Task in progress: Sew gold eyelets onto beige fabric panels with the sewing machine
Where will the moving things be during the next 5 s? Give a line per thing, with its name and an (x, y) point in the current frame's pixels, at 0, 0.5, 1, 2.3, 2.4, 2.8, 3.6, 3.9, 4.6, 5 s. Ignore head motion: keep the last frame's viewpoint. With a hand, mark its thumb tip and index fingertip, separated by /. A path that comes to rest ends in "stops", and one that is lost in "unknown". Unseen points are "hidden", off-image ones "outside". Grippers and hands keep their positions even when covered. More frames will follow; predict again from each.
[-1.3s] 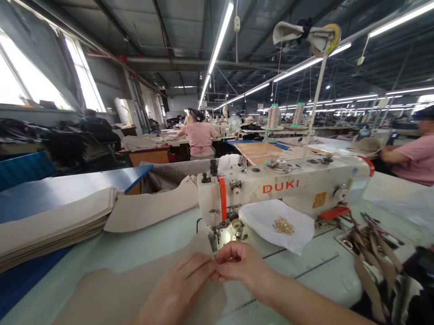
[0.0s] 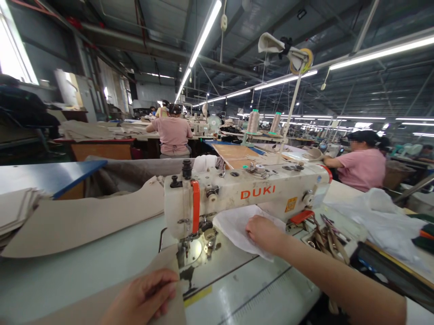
small beige fabric tab: (178, 281) (179, 279) (179, 279) (175, 279) (175, 280) (175, 280) (169, 283) (170, 286) (175, 283) (179, 280)
gold metal eyelet ring: hidden (242, 230) (190, 268) (181, 278) (181, 278) (179, 278) (176, 281) (175, 283) (172, 288) (176, 284)
left hand: (178, 288)/(178, 297) (178, 287)/(177, 297) (178, 287)/(175, 293) (174, 281)/(177, 286) (174, 281)/(175, 287) (175, 281)/(173, 287) (170, 270)/(171, 279) (179, 281)/(175, 283) (169, 295)/(166, 295) (178, 290)/(169, 288)
right hand: (251, 232)/(249, 238) (241, 232)/(240, 231) (193, 268)/(195, 267) (185, 281)/(183, 282) (183, 281)/(182, 281) (180, 278)/(184, 274) (174, 280)/(180, 280) (175, 280)/(180, 279) (184, 290)/(181, 291) (183, 284)/(185, 285)

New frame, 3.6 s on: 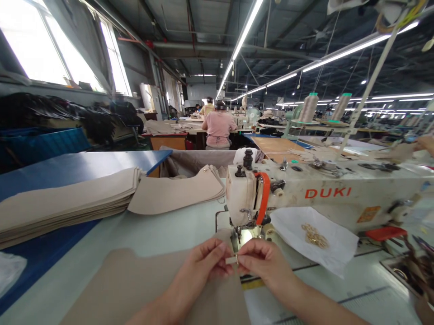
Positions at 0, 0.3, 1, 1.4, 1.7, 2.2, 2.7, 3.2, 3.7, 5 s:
beige fabric panel: (151, 287) (151, 287) (151, 287) (151, 287) (151, 287) (151, 287) (150, 294) (148, 310) (147, 318) (150, 305)
gold metal eyelet ring: (237, 260) (236, 261) (232, 264) (235, 262) (234, 263) (234, 263) (233, 261) (224, 262) hidden hidden
left hand: (233, 249)/(231, 257) (240, 261)/(234, 261) (229, 269)/(227, 269) (238, 268)/(230, 264) (235, 265)/(230, 264) (231, 266)/(230, 269) (223, 259)/(227, 250) (218, 287)/(223, 256) (229, 262)/(231, 272) (229, 260)/(232, 269)
right hand: (236, 259)/(239, 260) (237, 260)/(238, 259) (243, 270)/(241, 271) (241, 264)/(243, 266) (237, 266)/(242, 263) (237, 263)/(237, 264) (240, 263)/(241, 263) (230, 264)/(232, 264) (232, 260)/(236, 264) (234, 302)/(234, 299)

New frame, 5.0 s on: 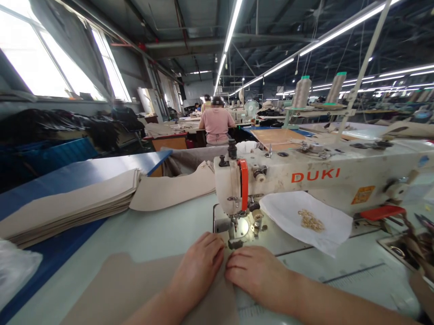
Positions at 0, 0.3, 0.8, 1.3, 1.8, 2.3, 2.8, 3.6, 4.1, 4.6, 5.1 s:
beige fabric panel: (151, 289) (154, 285) (150, 288) (149, 293) (171, 265) (175, 255) (172, 258) (167, 270) (172, 263) stops
small beige fabric tab: (227, 253) (228, 252) (227, 249) (227, 245) (236, 231) (236, 229) (236, 228) (235, 232) (236, 231) stops
left hand: (223, 247)/(226, 255) (225, 245)/(227, 255) (225, 249)/(229, 255) (224, 251)/(233, 253) (235, 235)/(240, 239) (234, 230)/(239, 231) (235, 228)/(240, 231) (231, 237)/(238, 232) (231, 238)/(237, 230) stops
right hand: (229, 284)/(229, 282) (229, 283)/(229, 281) (229, 277)/(228, 274) (231, 266)/(230, 264) (241, 250)/(240, 249) (242, 243)/(238, 243) (242, 242)/(238, 242) (242, 246)/(237, 245) (242, 246)/(240, 246) (243, 243)/(241, 243) (243, 243)/(240, 242)

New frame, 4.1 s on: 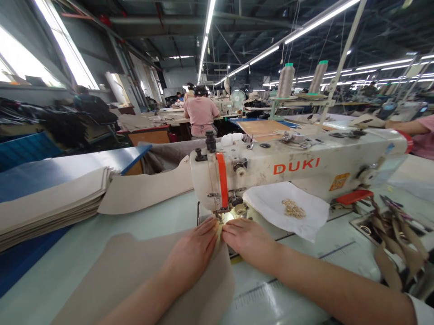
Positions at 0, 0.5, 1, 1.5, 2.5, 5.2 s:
beige fabric panel: (148, 271) (148, 270) (148, 271) (146, 274) hidden (139, 192)
right hand: (227, 243)/(225, 242) (228, 239)/(226, 239) (227, 239)/(225, 239) (227, 240)/(224, 239) (215, 266)/(216, 269) unknown

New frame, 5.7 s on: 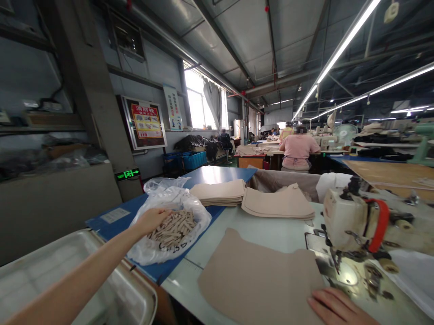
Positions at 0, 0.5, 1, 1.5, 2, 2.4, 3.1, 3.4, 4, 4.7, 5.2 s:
small beige fabric tab: (170, 213) (281, 266) (344, 276) (325, 259) (328, 259) (331, 262) (334, 267) (336, 269) (327, 263) (328, 273) (330, 270)
gold metal eyelet ring: hidden hidden hidden hidden hidden hidden (342, 270) (344, 272) (332, 266) (326, 274) (327, 270)
left hand: (179, 209)/(173, 219) (277, 263)/(283, 268) (341, 278)/(351, 282) (326, 261)/(323, 264) (328, 259)/(326, 260) (326, 264)/(324, 260) (332, 269)/(332, 273) (342, 270)/(334, 273) (331, 257)/(324, 261) (323, 277)/(323, 276) (326, 274)/(319, 270)

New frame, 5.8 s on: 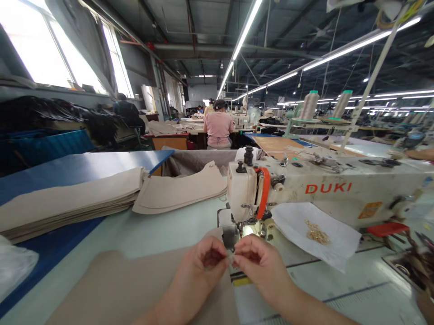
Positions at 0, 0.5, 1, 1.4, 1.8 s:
beige fabric panel: (142, 285) (142, 285) (150, 293) (153, 293) (154, 296)
small beige fabric tab: (230, 259) (233, 258) (237, 257) (235, 254) (239, 250)
left hand: (226, 262)/(223, 259) (226, 255)/(228, 253) (222, 274)/(228, 252) (228, 266)/(234, 255) (235, 255)/(237, 265)
right hand: (237, 261)/(236, 258) (242, 261)/(236, 265) (240, 259)/(243, 261) (231, 253)/(239, 256) (231, 248)/(238, 252)

